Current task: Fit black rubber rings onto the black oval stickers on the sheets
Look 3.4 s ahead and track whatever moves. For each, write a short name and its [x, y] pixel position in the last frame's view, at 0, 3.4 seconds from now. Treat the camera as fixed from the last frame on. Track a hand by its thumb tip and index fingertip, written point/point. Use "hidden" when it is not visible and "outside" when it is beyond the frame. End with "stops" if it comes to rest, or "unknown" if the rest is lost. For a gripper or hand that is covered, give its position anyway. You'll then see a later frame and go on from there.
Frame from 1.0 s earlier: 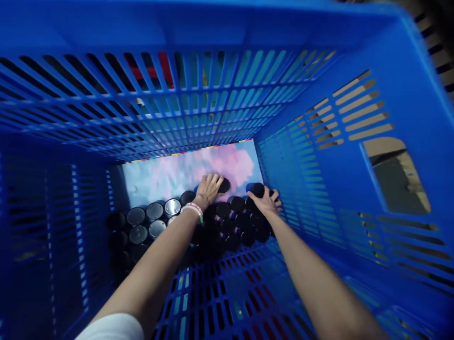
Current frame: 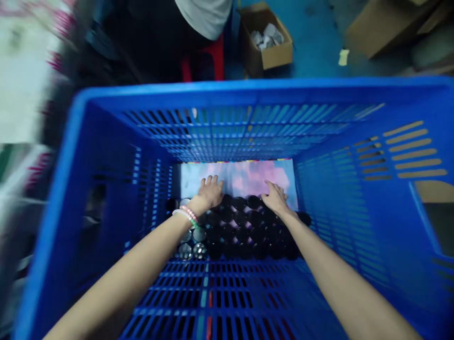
left hand: [225, 195]/[224, 184] outside
right hand: [260, 190]/[264, 181] [222, 178]/[213, 168]

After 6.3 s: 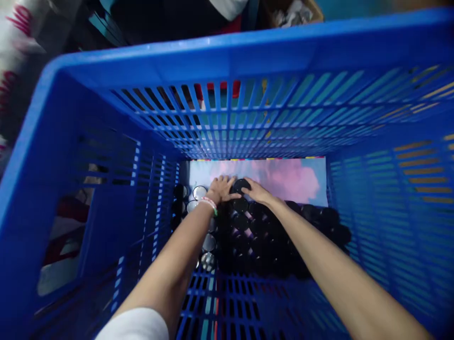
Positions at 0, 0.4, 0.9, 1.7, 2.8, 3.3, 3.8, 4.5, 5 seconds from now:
blue cup with black lid: [240, 186] [226, 194] hidden hidden hidden hidden hidden hidden hidden
blue cup with black lid: hidden hidden outside hidden [256, 191] [239, 191] hidden hidden hidden
blue cup with black lid: hidden hidden outside outside [288, 195] [272, 195] hidden hidden hidden
left hand: [235, 196]/[234, 185] [211, 195]/[208, 188] [174, 327]/[174, 289] unknown

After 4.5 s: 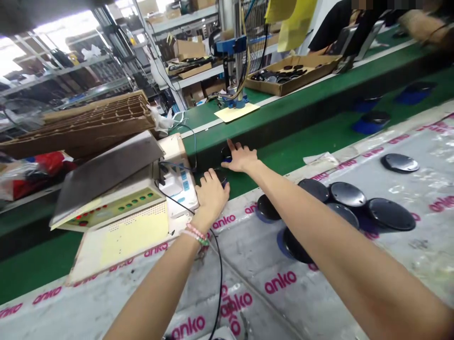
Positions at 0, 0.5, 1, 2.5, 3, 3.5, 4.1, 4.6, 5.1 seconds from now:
blue cup with black lid: [220, 178] [230, 180] hidden [416, 335] [398, 315] hidden hidden hidden hidden
blue cup with black lid: hidden [335, 250] [335, 250] [335, 250] [335, 250] [335, 250] [342, 256] outside outside
blue cup with black lid: [387, 216] [387, 216] [387, 216] [387, 216] [387, 216] [387, 216] [334, 194] hidden outside
left hand: [225, 182]/[210, 170] [244, 183]/[230, 170] unknown

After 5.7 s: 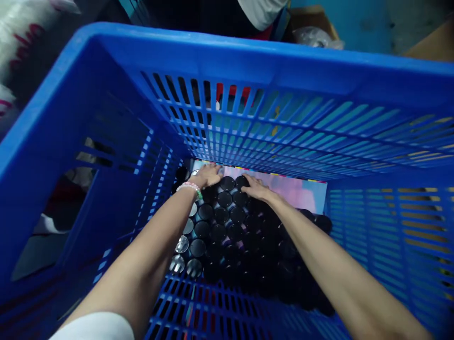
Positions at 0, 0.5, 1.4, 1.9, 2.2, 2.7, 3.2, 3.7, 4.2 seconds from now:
blue cup with black lid: [242, 182] [228, 184] hidden hidden hidden hidden hidden hidden hidden
blue cup with black lid: hidden hidden outside outside [109, 222] [252, 202] [294, 180] [316, 207] [305, 199]
blue cup with black lid: hidden hidden hidden hidden [229, 223] [273, 190] hidden hidden hidden
left hand: [220, 180]/[219, 172] [206, 178]/[203, 166] unknown
right hand: [243, 188]/[245, 178] [232, 185]/[234, 176] unknown

